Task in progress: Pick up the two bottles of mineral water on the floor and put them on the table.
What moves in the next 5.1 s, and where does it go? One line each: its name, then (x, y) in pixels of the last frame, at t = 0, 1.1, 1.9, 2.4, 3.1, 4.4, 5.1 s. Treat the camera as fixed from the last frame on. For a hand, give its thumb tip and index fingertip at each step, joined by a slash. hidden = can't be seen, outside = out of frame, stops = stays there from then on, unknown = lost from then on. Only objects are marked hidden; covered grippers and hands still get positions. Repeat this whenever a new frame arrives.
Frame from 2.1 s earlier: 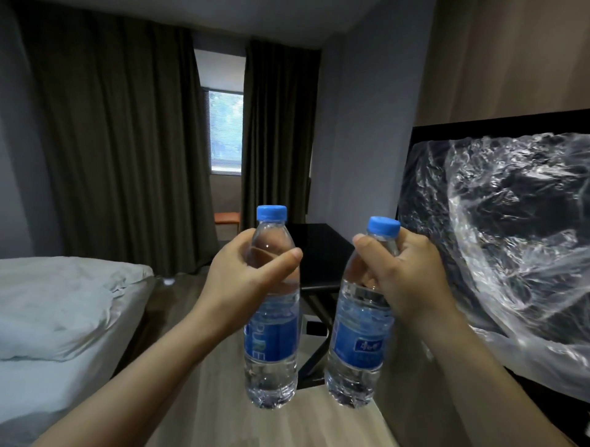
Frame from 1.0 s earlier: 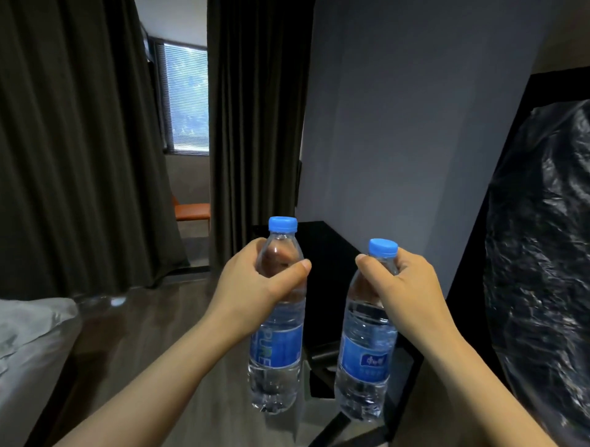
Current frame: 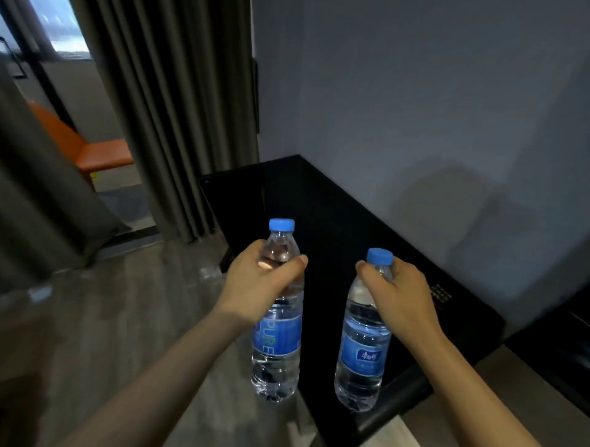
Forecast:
blue-capped water bottle with blue label: (277, 316) (315, 324) (315, 324) (323, 313) (316, 317) hidden hidden
blue-capped water bottle with blue label: (366, 334) (356, 338) (352, 334) (356, 325) (350, 318) hidden hidden
left hand: (303, 260)/(289, 259) (339, 291)/(325, 295) (335, 298)/(322, 296) (329, 305)/(326, 289) (355, 302)/(365, 286) unknown
right hand: (361, 265)/(370, 285) (361, 296)/(363, 314) (363, 295)/(374, 304) (364, 321)/(371, 313) (391, 339)/(401, 317) unknown

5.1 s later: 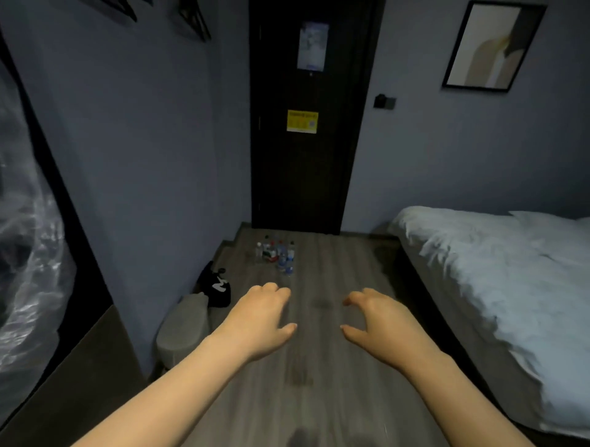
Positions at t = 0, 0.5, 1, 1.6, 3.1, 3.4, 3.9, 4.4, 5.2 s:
left hand: (299, 319)/(291, 294) (317, 242)/(310, 229) (291, 202)/(289, 194) (287, 176)/(285, 172) (272, 214)/(269, 215) (271, 236)/(269, 237) (272, 252)/(272, 250) (273, 249)/(272, 247) (275, 245)/(275, 245)
right hand: (336, 322)/(338, 295) (343, 241)/(343, 228) (309, 207)/(310, 199) (300, 180)/(299, 177) (282, 212)/(283, 212) (282, 232)/(282, 232) (280, 252)/(280, 247) stops

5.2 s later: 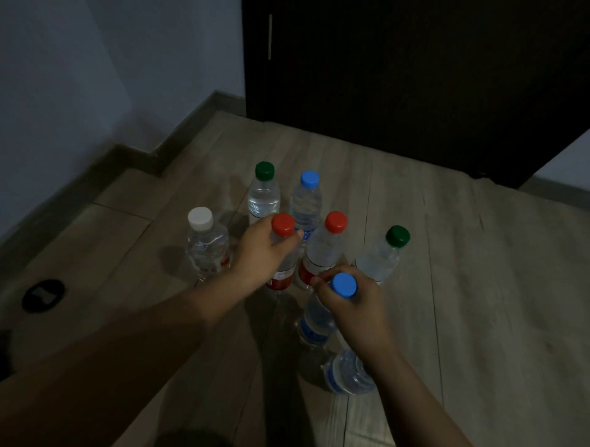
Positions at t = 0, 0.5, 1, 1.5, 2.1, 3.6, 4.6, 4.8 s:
red-capped water bottle with red label: (282, 255) (271, 246) hidden hidden hidden hidden hidden hidden
blue-capped water bottle with blue label: (324, 312) (356, 268) hidden hidden hidden hidden hidden hidden
left hand: (301, 232)/(297, 231) (284, 190)/(284, 194) unknown
right hand: (318, 283)/(322, 282) (352, 202)/(361, 223) unknown

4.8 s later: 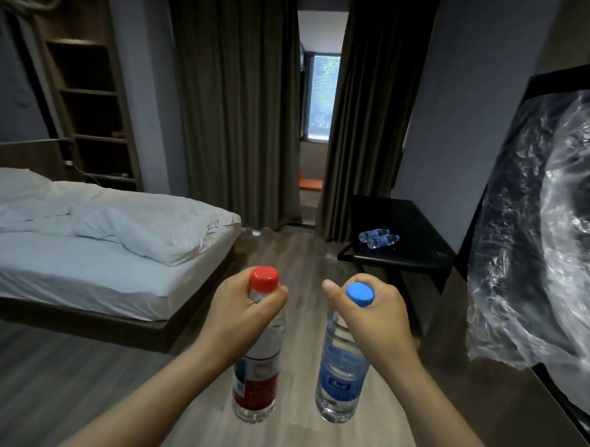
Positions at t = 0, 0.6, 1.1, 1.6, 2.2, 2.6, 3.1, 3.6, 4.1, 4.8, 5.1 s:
red-capped water bottle with red label: (259, 348) (285, 227) (301, 192) (327, 181) (335, 173) (345, 174) (359, 185) (366, 197) (368, 208) (368, 211) (368, 203)
blue-capped water bottle with blue label: (345, 355) (328, 231) (329, 200) (349, 184) (353, 180) (361, 184) (374, 194) (377, 209) (380, 217) (376, 221) (378, 212)
left hand: (285, 285)/(275, 295) (297, 202)/(292, 208) (311, 177)/(308, 182) (334, 169)/(330, 173) (343, 168)/(340, 170) (353, 172)/(350, 175) (367, 184)/(365, 186) (375, 201)/(371, 199) (380, 211)/(377, 210) (379, 213)/(376, 214) (378, 206)/(380, 206)
right hand: (327, 280)/(342, 303) (321, 198)/(332, 212) (328, 177)/(335, 188) (349, 167)/(355, 177) (356, 168)/(359, 176) (365, 175)/(368, 182) (378, 189)/(380, 192) (384, 206)/(384, 209) (388, 215)/(389, 216) (386, 219)/(393, 221) (385, 211)/(390, 212)

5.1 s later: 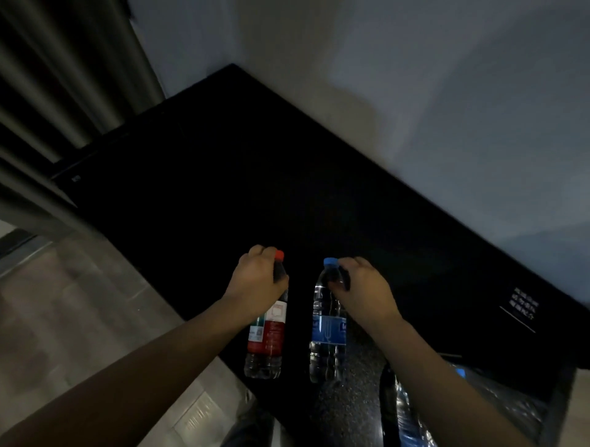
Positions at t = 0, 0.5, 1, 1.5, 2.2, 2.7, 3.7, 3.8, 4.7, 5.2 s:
red-capped water bottle with red label: (268, 321) (298, 341) (298, 341) hidden hidden hidden hidden hidden hidden hidden
blue-capped water bottle with blue label: (329, 323) (351, 334) (351, 334) hidden hidden hidden hidden hidden hidden hidden
left hand: (288, 271)/(282, 253) (357, 305)/(361, 269) outside unknown
right hand: (330, 280)/(332, 260) (399, 346)/(399, 308) outside unknown

